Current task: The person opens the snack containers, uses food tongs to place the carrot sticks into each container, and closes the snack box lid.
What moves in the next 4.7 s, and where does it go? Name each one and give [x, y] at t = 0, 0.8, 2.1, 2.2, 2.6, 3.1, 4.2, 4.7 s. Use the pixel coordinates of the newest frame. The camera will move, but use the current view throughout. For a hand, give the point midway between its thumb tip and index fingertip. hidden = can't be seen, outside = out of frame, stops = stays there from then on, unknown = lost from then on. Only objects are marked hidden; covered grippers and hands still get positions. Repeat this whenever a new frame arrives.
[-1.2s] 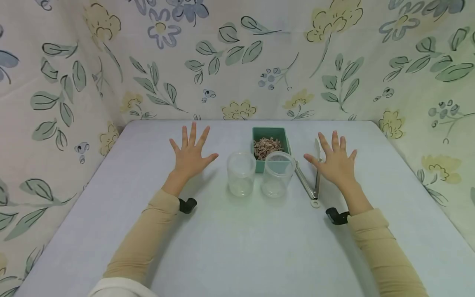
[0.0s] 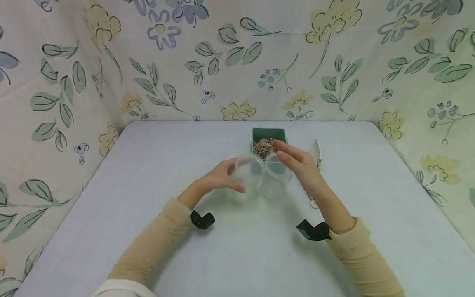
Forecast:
small clear plastic jar: [246, 177] [244, 168] [241, 168] [239, 171] [238, 187] [236, 168] [238, 172] [239, 173]
small clear round lid: [249, 167] [255, 164] [255, 164] [255, 167] [255, 183] [266, 166] [245, 198] [239, 212]
left hand: [247, 176] [245, 167] [243, 168] [244, 172] [247, 197] [237, 166] [239, 172] [239, 172]
right hand: [276, 147] [254, 159] [254, 160] [254, 164] [257, 180] [266, 164] [240, 199] [234, 214]

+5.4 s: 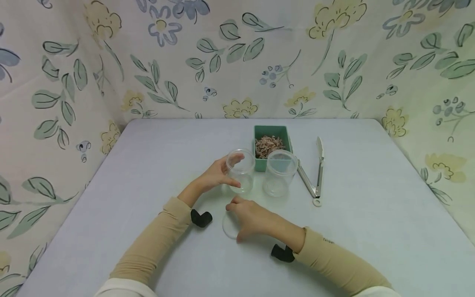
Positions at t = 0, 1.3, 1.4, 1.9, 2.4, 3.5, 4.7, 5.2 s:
large clear plastic jar: [279, 175] [278, 174] [277, 174] [284, 174] [273, 187] [259, 184] [250, 175] [248, 177]
large clear round lid: [282, 163] [281, 162] [281, 162] [289, 162] [284, 177] [270, 175] [271, 169] [271, 174]
left hand: [241, 170] [241, 170] [241, 170] [238, 169] [228, 162] [250, 187] [245, 177] [244, 179]
right hand: [232, 228] [278, 163] [278, 163] [286, 161] [279, 177] [272, 170] [266, 169] [265, 175]

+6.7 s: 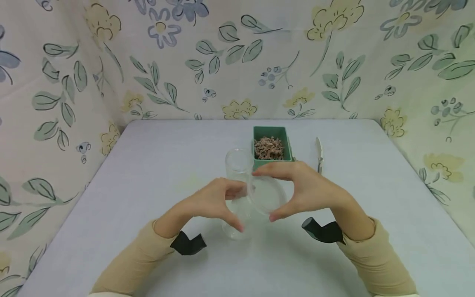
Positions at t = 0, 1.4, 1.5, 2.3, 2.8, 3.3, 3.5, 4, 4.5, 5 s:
large clear plastic jar: [252, 205] [282, 174] stops
large clear round lid: [266, 195] [279, 228] [278, 227] [275, 220] stops
metal food tongs: [318, 166] [318, 166] [318, 166] [318, 166] [318, 166] [318, 166] [318, 166] [312, 174] [311, 173] [315, 166]
left hand: [251, 210] [281, 178] [280, 180] [278, 180] [276, 179] [268, 186] [260, 194] [236, 174] [225, 167] [237, 172]
right hand: [260, 197] [274, 229] [272, 229] [270, 227] [280, 210] [314, 164] [324, 148] [310, 162] [310, 161] [316, 159]

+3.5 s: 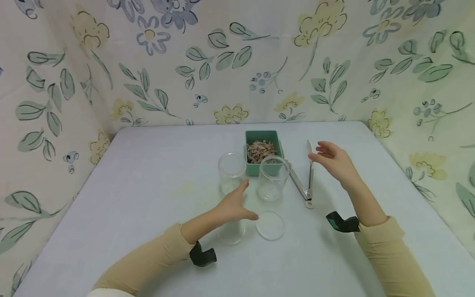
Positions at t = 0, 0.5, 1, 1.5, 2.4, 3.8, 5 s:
small clear plastic jar: [232, 175] [232, 175] [232, 175] [232, 176] [230, 175] [222, 175] [220, 172]
metal food tongs: [303, 176] [303, 176] [302, 176] [306, 168] [312, 149] [287, 145] [290, 146]
left hand: [253, 197] [229, 179] [217, 172] [230, 176] [230, 175] [220, 174] [218, 172]
right hand: [314, 150] [301, 164] [302, 163] [307, 161] [310, 147] [278, 148] [283, 146]

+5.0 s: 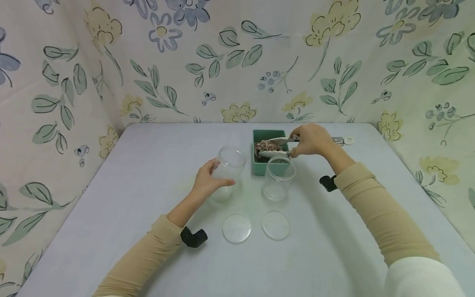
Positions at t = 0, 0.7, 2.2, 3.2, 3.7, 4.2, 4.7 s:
small clear plastic jar: [228, 171] [233, 151] [245, 146] [250, 146] [253, 148] [252, 147] [248, 149]
metal food tongs: [302, 146] [312, 140] [307, 131] [298, 134] [289, 134] [289, 135] [293, 136]
bunch of pinkish-brown snack sticks: [266, 148] [273, 138] [267, 126] [259, 143] [248, 149] stops
left hand: [226, 170] [228, 153] [240, 147] [246, 149] [251, 149] [250, 150] [248, 152]
right hand: [292, 146] [302, 141] [299, 132] [286, 135] [274, 140] [276, 139] [280, 139]

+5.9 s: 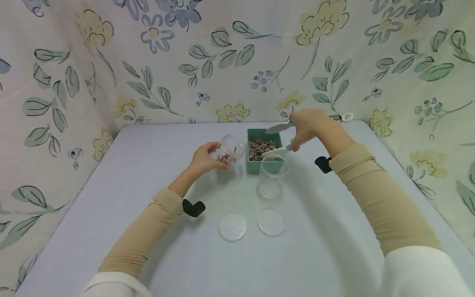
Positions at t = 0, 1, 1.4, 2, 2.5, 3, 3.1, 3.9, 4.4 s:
small clear plastic jar: [227, 153] [231, 156] [231, 157] [230, 157] [230, 154] [232, 149] [233, 150] [234, 146] [236, 148]
metal food tongs: [303, 132] [292, 137] [290, 143] [291, 143] [294, 144] [299, 141] [300, 140] [307, 131] [299, 131]
bunch of pinkish-brown snack sticks: hidden hidden hidden [258, 148] [258, 146] [261, 141] [262, 139] [265, 127] [253, 133]
left hand: [223, 155] [227, 157] [226, 158] [225, 159] [226, 156] [228, 151] [228, 151] [230, 147] [233, 149]
right hand: [295, 137] [283, 143] [277, 146] [279, 144] [282, 147] [288, 144] [289, 144] [294, 132] [284, 134]

